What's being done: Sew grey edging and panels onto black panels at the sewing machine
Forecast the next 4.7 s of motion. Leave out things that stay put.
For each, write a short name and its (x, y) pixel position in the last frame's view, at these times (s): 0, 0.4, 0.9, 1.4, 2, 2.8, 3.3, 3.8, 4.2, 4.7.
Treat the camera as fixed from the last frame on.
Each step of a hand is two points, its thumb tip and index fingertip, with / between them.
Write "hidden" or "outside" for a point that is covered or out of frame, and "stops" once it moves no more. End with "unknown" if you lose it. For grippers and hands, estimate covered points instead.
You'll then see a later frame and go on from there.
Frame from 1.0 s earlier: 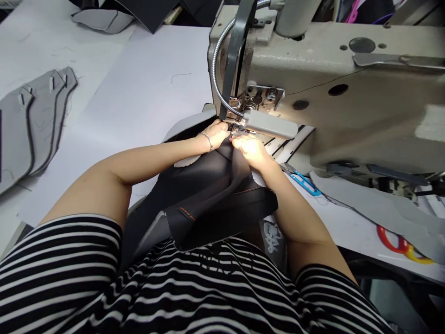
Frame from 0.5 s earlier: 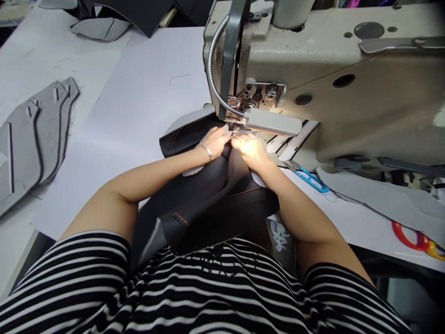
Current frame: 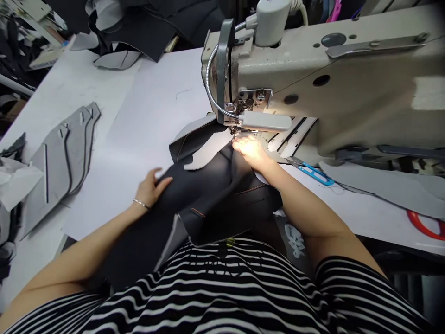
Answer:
large black stitched panel: (191, 204) (183, 182) (179, 171) (175, 148) (177, 141) (178, 134) (181, 130) (185, 123) (181, 118) (177, 112)
narrow curved grey fabric piece: (208, 151) (209, 150) (222, 138) (223, 131) (224, 135) (223, 133) (225, 132) (227, 134) hidden hidden
right hand: (235, 148)/(233, 151) (230, 163)/(221, 162) (226, 164)/(218, 161) (223, 153)/(221, 153) (224, 166)/(218, 170) (239, 171)/(233, 164) (239, 162)/(233, 157) (245, 162)/(245, 164) (235, 166)/(225, 163) (208, 167)/(208, 148)

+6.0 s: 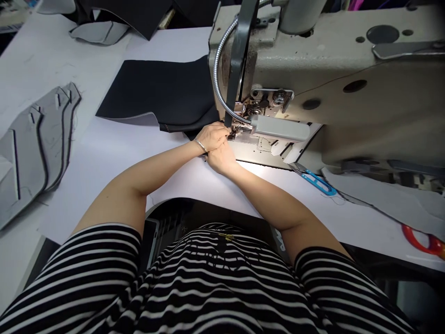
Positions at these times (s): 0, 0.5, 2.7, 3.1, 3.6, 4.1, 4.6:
large black stitched panel: (169, 96) (165, 96) (172, 133) (191, 171) (156, 114) (169, 106) (176, 104)
rounded grey fabric panel with notch: hidden hidden outside (324, 217) (187, 143) (188, 132) (191, 136)
left hand: (223, 134)/(230, 136) (218, 126)/(223, 124) (222, 154)/(228, 147) (302, 215)/(282, 201) (177, 145)/(178, 130) (194, 160)/(207, 142) (219, 142)/(216, 139)
right hand: (204, 153)/(205, 137) (219, 156)/(211, 154) outside (270, 260)/(259, 244) (236, 168)/(227, 157) (234, 167)/(223, 162) (234, 165)/(222, 161)

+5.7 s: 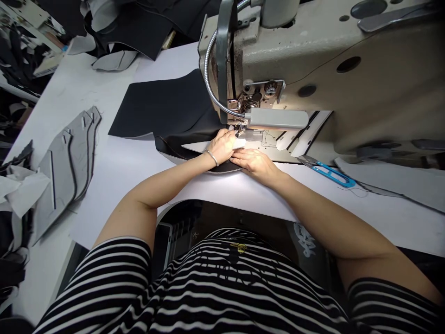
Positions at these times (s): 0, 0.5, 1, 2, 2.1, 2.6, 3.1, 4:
large black stitched panel: (177, 116) (174, 117) (170, 119) (169, 121) (169, 121) (167, 116) (171, 111) (172, 104)
rounded grey fabric panel with notch: (212, 146) (212, 147) (218, 150) (215, 148) (216, 148) (209, 143) (207, 143) (206, 137)
left hand: (233, 145)/(238, 137) (235, 144)/(239, 137) (240, 148)/(239, 147) (239, 146)/(240, 147) (239, 146)/(241, 147) (235, 146)/(238, 145) stops

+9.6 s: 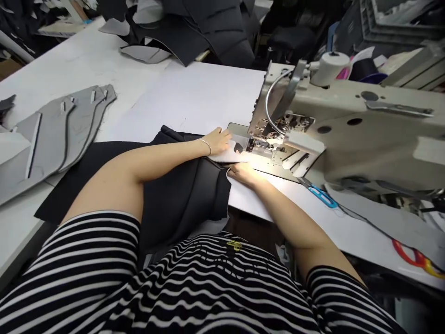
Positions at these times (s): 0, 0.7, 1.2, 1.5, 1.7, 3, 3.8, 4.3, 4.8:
large black stitched panel: (156, 190) (153, 198) (157, 195) (155, 196) (155, 194) (165, 196) (167, 193) (170, 182) (171, 175)
rounded grey fabric panel with notch: (226, 151) (217, 143) (220, 144) (220, 144) (222, 145) (231, 147) (234, 142) (233, 137) (235, 137)
left hand: (228, 144)/(225, 149) (224, 158)/(231, 159) (224, 162)/(235, 160) (222, 162)/(231, 160) (226, 162)/(235, 159) (242, 161)/(247, 158) (245, 156)/(249, 160) (245, 153)/(251, 156) (254, 151)/(253, 155)

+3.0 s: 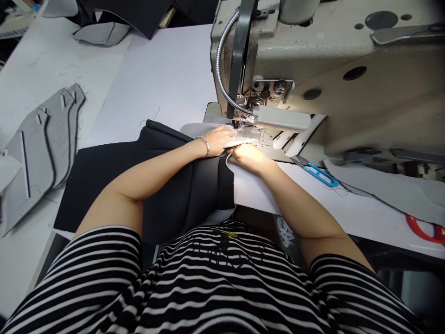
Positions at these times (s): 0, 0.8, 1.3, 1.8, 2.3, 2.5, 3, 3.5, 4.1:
large black stitched panel: (160, 193) (161, 190) (162, 179) (161, 172) (160, 173) (160, 173) (140, 178) stops
rounded grey fabric panel with notch: (211, 133) (212, 126) (211, 120) (213, 120) (212, 117) (209, 115) (207, 120) stops
left hand: (227, 147)/(233, 142) (228, 141)/(234, 144) (229, 137)/(237, 139) (236, 134)/(238, 138) (233, 139)/(237, 140) (233, 139)/(237, 140) (231, 124)/(232, 124) (245, 102)/(246, 106) (216, 152)/(212, 156)
right hand: (232, 157)/(232, 157) (232, 155)/(224, 156) (233, 149)/(226, 149) unknown

